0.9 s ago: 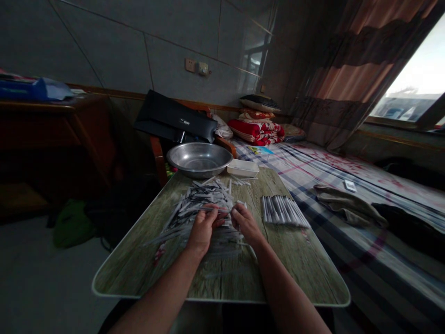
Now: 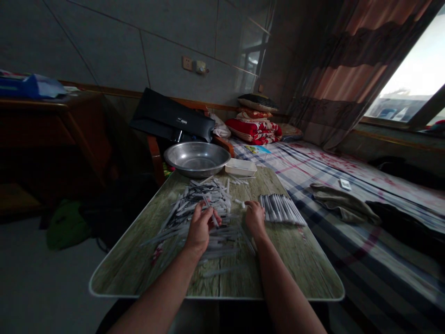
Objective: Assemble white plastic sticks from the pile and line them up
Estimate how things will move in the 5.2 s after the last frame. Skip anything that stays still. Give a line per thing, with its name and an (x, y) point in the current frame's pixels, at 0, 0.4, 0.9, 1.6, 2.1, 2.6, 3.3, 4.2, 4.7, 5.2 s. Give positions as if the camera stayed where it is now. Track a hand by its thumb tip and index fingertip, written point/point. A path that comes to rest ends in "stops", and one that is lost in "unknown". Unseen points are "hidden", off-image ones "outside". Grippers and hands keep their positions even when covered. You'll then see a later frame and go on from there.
white plastic stick: (208, 206) (216, 210) (226, 216) (233, 217) (233, 217) (236, 217) (238, 213) (285, 209) hidden hidden
left hand: (213, 208)/(209, 203) (219, 211)/(219, 208) (229, 217)/(231, 216) (231, 221)/(234, 219) (232, 223)/(238, 215) (232, 222)/(238, 219) (230, 221)/(235, 217) (225, 221)/(228, 208) (223, 220)/(226, 209) (211, 211)/(210, 201)
right hand: (250, 208)/(244, 204) (248, 212)/(244, 212) (247, 201)/(247, 202) (247, 203)/(245, 203) (247, 204)/(232, 218) (245, 205)/(233, 214) (242, 208)/(239, 212) (280, 208)/(280, 208) (275, 213)/(275, 214) (243, 213)/(237, 210)

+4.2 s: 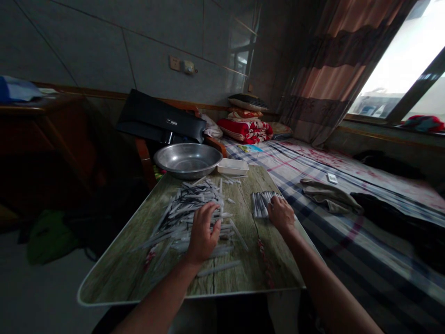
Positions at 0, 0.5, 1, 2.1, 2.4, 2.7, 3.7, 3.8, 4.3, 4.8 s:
left hand: (217, 220)/(220, 207) (215, 219)/(218, 208) (203, 212)/(202, 201) (196, 211)/(193, 200) stops
right hand: (271, 204)/(271, 205) (267, 209)/(267, 211) (236, 211)/(230, 209) (225, 218)/(218, 216) (223, 216)/(217, 215) (221, 216)/(216, 213) (217, 223)/(215, 220) (218, 222)/(215, 220) (218, 222)/(214, 222) (212, 221)/(212, 220)

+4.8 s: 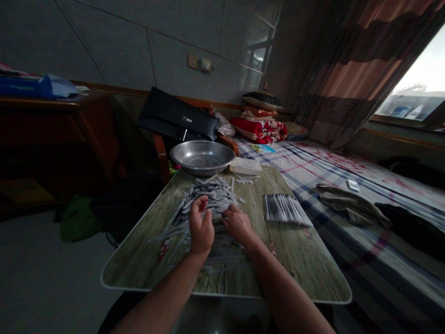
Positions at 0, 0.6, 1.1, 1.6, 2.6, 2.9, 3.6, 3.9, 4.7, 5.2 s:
white plastic stick: hidden (224, 218) (219, 210) (202, 206) (219, 207) (221, 207) (212, 208) (213, 207) (215, 208) (220, 207)
left hand: (209, 208)/(206, 198) (213, 208)/(211, 203) (220, 206)/(219, 207) (202, 202)/(201, 204) (217, 205)/(215, 205) (219, 206)/(217, 206) (205, 203)/(208, 202) (207, 204)/(210, 202) (209, 205)/(211, 203) (215, 205)/(216, 203)
right hand: (223, 220)/(223, 219) (230, 219)/(231, 217) (236, 210)/(232, 216) (236, 214)/(235, 215) (252, 207)/(245, 204) (249, 206)/(243, 206) (225, 221)/(222, 221) (224, 222)/(221, 222) (228, 216)/(225, 214) (239, 207)/(239, 205)

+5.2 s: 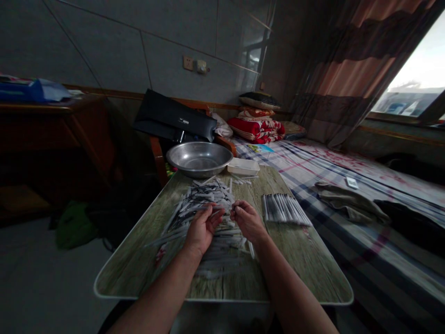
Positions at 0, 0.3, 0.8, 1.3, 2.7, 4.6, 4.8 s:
left hand: (212, 208)/(214, 205) (215, 208)/(216, 206) (216, 209)/(216, 206) (218, 210)/(218, 207) stops
right hand: (236, 209)/(236, 206) (238, 208)/(240, 206) (240, 208)/(241, 206) (237, 210)/(238, 206) (238, 206)/(233, 212) (231, 211)/(233, 222) (232, 211)/(234, 221)

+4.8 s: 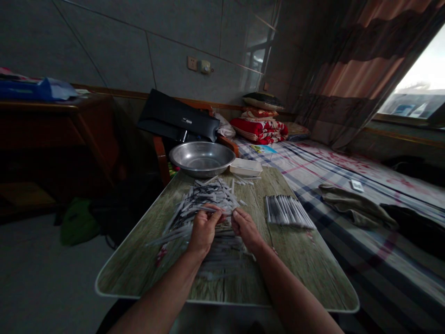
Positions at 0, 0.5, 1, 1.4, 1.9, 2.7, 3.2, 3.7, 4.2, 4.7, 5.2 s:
white plastic stick: (218, 212) (204, 209) (201, 209) (203, 208) (208, 208) (221, 207) (239, 213) (243, 217) (242, 216) (240, 215) (247, 217)
left hand: (223, 210)/(219, 211) (209, 205)/(206, 207) (213, 206)/(203, 205) (214, 206)/(207, 206) (213, 207)/(209, 206) (226, 213)/(227, 211) (236, 221)/(239, 225) (237, 225)/(242, 228) (235, 224)/(243, 219) (235, 223)/(241, 221) (237, 224)/(235, 212)
right hand: (234, 212)/(236, 222) (244, 205)/(241, 209) (235, 221)/(230, 218) (234, 217)/(231, 215) (232, 215)/(231, 213) (245, 206)/(244, 205) (252, 202)/(250, 201) (252, 202)/(243, 206) (251, 202)/(234, 214) (250, 201)/(238, 207) (260, 219)/(259, 215)

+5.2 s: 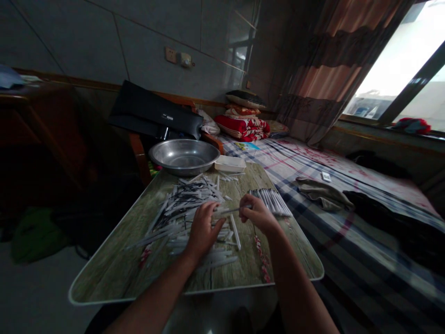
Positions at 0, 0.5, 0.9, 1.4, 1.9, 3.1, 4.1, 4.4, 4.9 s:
white plastic stick: (232, 211) (279, 201) (278, 202) (278, 203) hidden hidden hidden hidden hidden
white plastic stick: hidden hidden hidden hidden hidden hidden (200, 206) (200, 207) (184, 205)
left hand: (222, 218)/(220, 207) (216, 217)/(215, 203) (216, 218)/(217, 206) (210, 214)/(211, 204) (194, 206)/(192, 197) (183, 204)/(181, 197) (204, 208)/(198, 198) (193, 202)/(195, 203) (176, 201)/(178, 202)
right hand: (243, 211)/(242, 207) (284, 203)/(284, 200) (278, 203)/(278, 202) (275, 203)/(274, 201) (221, 210)/(217, 210) (217, 210)/(213, 208) (215, 213)/(213, 210) (217, 205)/(211, 207) (219, 203)/(220, 218)

